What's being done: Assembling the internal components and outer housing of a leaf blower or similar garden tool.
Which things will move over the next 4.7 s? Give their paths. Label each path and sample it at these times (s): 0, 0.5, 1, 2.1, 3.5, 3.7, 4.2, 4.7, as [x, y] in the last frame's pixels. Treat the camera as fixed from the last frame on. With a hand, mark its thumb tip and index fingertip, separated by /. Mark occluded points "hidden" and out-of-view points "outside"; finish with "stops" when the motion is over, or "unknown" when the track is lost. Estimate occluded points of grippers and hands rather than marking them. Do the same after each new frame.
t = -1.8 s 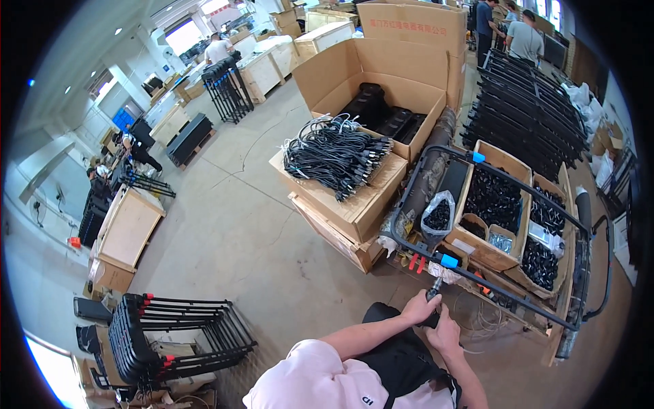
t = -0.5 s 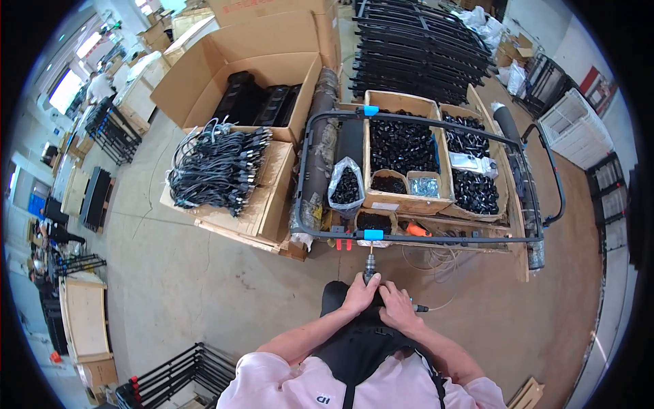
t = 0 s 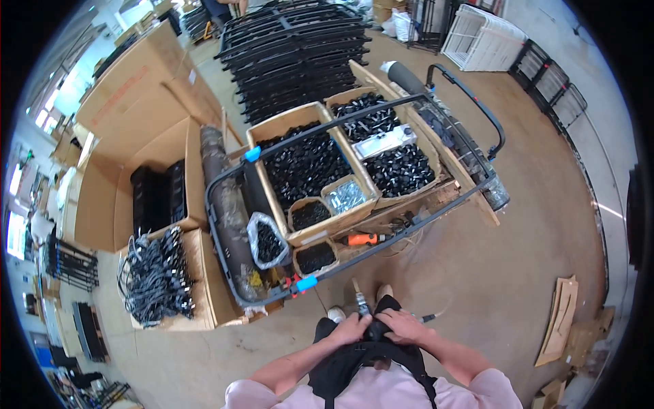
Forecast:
pneumatic screwdriver: [369, 319] [449, 217] [440, 208] hidden [444, 213] stops
black threaded foot knob: hidden hidden hidden [429, 174] [497, 190] [494, 189] [495, 187] [494, 194]
left hand: [370, 317]/[361, 322] [394, 193]/[389, 189] [380, 194]/[374, 189] [419, 101]/[421, 95] [418, 96]/[423, 96] [420, 95]/[420, 98] [421, 98]/[420, 96] [422, 101]/[421, 98]
right hand: [390, 335]/[381, 316] [443, 239]/[449, 223] [440, 227]/[442, 216] [430, 178]/[432, 174] [497, 195]/[497, 187] [495, 196]/[494, 187] [492, 188]/[495, 189] [492, 197]/[499, 198]

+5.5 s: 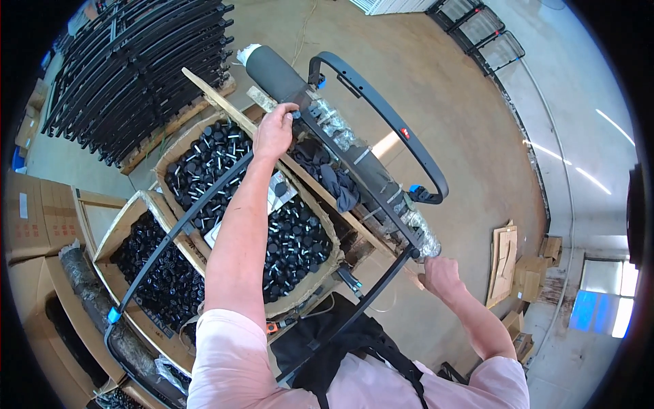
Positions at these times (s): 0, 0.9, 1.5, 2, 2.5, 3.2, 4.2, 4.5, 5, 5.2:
black threaded foot knob: [421, 262] [415, 252] [410, 250] [407, 250] [417, 249] [421, 250] hidden hidden hidden hidden
black threaded foot knob: hidden hidden hidden hidden hidden hidden [194, 296] [225, 335] [254, 360] [257, 362]
black threaded foot knob: hidden hidden hidden hidden hidden hidden [212, 254] [178, 217] [167, 220] [162, 217]
left hand: [294, 117]/[295, 108] [290, 114]/[295, 104] [249, 98]/[221, 86] [276, 112]/[256, 116] [278, 120]/[272, 121] [183, 161]/[181, 161] [191, 298]/[188, 289] [223, 344]/[224, 328] [255, 364]/[250, 349] [261, 367]/[253, 354]
right hand: [417, 275]/[425, 257] [417, 265]/[425, 257] [410, 258]/[421, 249] [410, 258]/[423, 251] [414, 252]/[427, 250] [415, 248]/[428, 248] [217, 267]/[206, 252] [184, 225]/[174, 213] [168, 225]/[167, 214] [156, 222]/[163, 210]

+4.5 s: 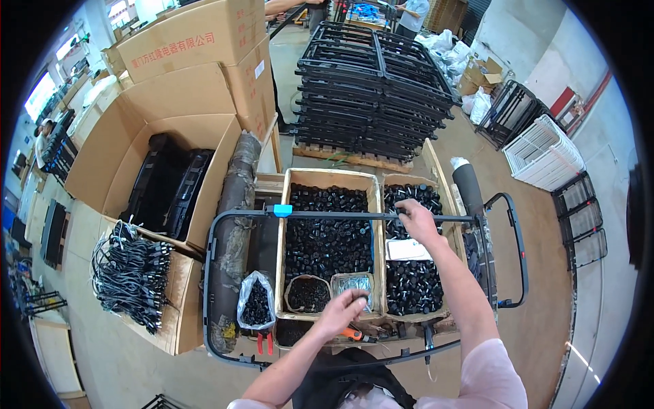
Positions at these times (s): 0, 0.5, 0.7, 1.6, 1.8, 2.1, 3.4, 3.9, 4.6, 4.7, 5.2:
black threaded foot knob: [365, 299] [359, 334] [358, 337] [381, 361] [384, 362] [395, 358] [393, 352] [403, 353] [400, 357] [400, 356] [398, 350]
black threaded foot knob: [400, 211] [384, 206] [381, 202] [375, 203] [377, 204] [377, 203] [386, 201] [384, 202] [387, 202] [386, 205] hidden
left hand: [362, 302]/[365, 294] [360, 336]/[361, 325] [360, 342]/[359, 330] [381, 369]/[382, 354] [385, 369]/[386, 356] [391, 373]/[399, 361] [393, 366]/[396, 351] [404, 364]/[405, 356] [394, 365]/[403, 355] [396, 364]/[403, 355] [394, 365]/[399, 346]
right hand: [401, 218]/[398, 207] [383, 209]/[385, 204] [378, 200]/[383, 199] [376, 202]/[382, 195] [376, 206]/[382, 198] [377, 208]/[383, 203] [393, 207]/[393, 204] [390, 202]/[390, 200] [392, 203]/[392, 200] [393, 205]/[395, 203] [376, 207]/[378, 199]

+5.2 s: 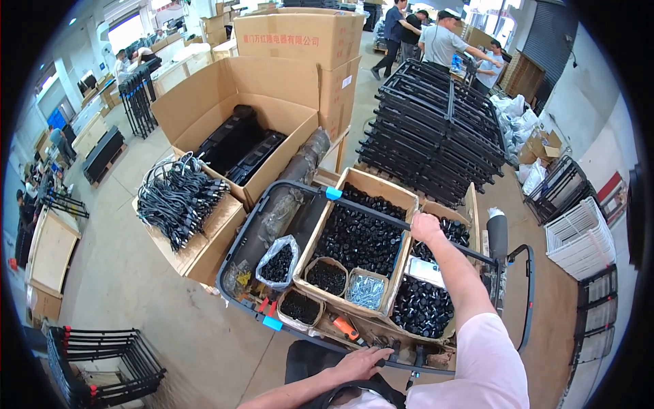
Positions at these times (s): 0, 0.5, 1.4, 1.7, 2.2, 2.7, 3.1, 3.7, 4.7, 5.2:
black power cord: hidden hidden hidden hidden hidden [155, 203] [135, 162] [310, 310] [313, 311] [312, 336]
left hand: [380, 369]/[392, 352] [337, 360]/[339, 342] [328, 351]/[336, 338] [277, 301]/[280, 294] [164, 220]/[164, 220] [159, 198]/[163, 203] [142, 182]/[139, 174] [303, 318]/[313, 318] [306, 314]/[305, 334] [289, 339]/[288, 354]
right hand: [415, 225]/[419, 220] [368, 349]/[369, 341] [384, 371]/[386, 371] [395, 370]/[399, 363] [397, 366]/[404, 359] [397, 368]/[402, 362] [393, 363]/[399, 361] [392, 361]/[397, 347] [357, 266]/[346, 269] [429, 269]/[422, 268]

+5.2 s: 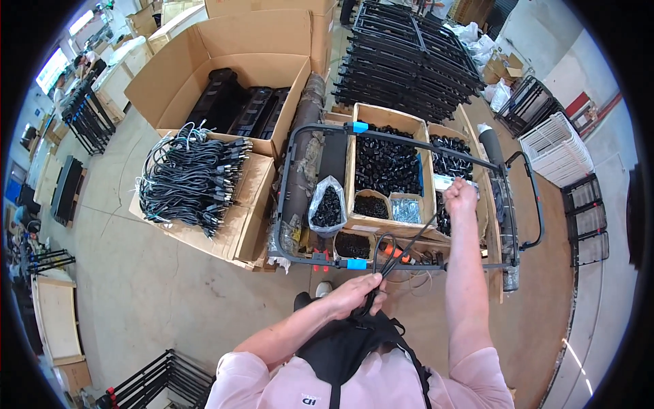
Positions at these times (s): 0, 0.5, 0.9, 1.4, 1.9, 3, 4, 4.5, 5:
black power cord: [388, 266] [435, 294] [410, 309] [399, 314] [374, 322] [323, 303] [317, 292] stops
left hand: [380, 274]/[383, 289] [367, 311]/[365, 295] [399, 288]/[419, 267] [379, 304]/[384, 314] [363, 312]/[372, 306] [309, 280]/[317, 280] [308, 270]/[314, 272] [299, 300]/[304, 299] [318, 312]/[319, 312]
right hand: [458, 178]/[453, 177] [446, 250]/[434, 237] [416, 317]/[408, 306] [411, 322]/[403, 312] [385, 330]/[375, 327] [332, 312]/[327, 312] [323, 301]/[316, 301] [310, 288]/[304, 289] [311, 283]/[308, 285]

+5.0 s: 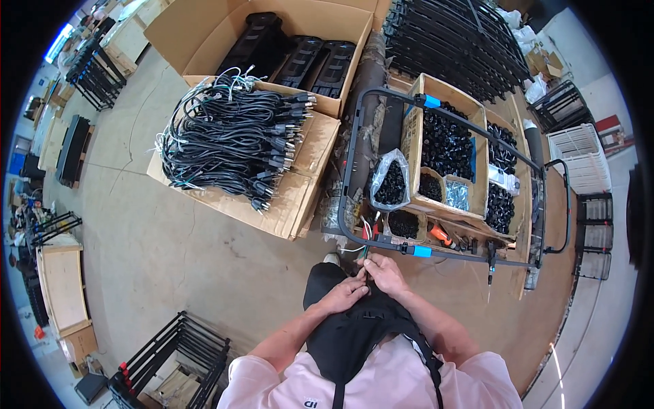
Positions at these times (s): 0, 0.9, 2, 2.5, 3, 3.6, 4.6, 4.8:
black power cord: [365, 268] [362, 234] [355, 223] [359, 228] [357, 223] [360, 223] [358, 232] [362, 230]
small black plastic cord clip: hidden hidden hidden hidden hidden [389, 174] [351, 256] [357, 253]
left hand: [366, 292]/[366, 290] [351, 261]/[355, 257] [359, 248]/[363, 253] [359, 248]/[364, 254] [361, 246]/[367, 250] stops
right hand: [366, 262]/[361, 263] [390, 175]/[381, 183] [344, 195]/[349, 198] [357, 202]/[359, 202] [384, 179]/[384, 173] [392, 173]/[391, 171] [359, 260]/[357, 253] [365, 260]/[363, 254]

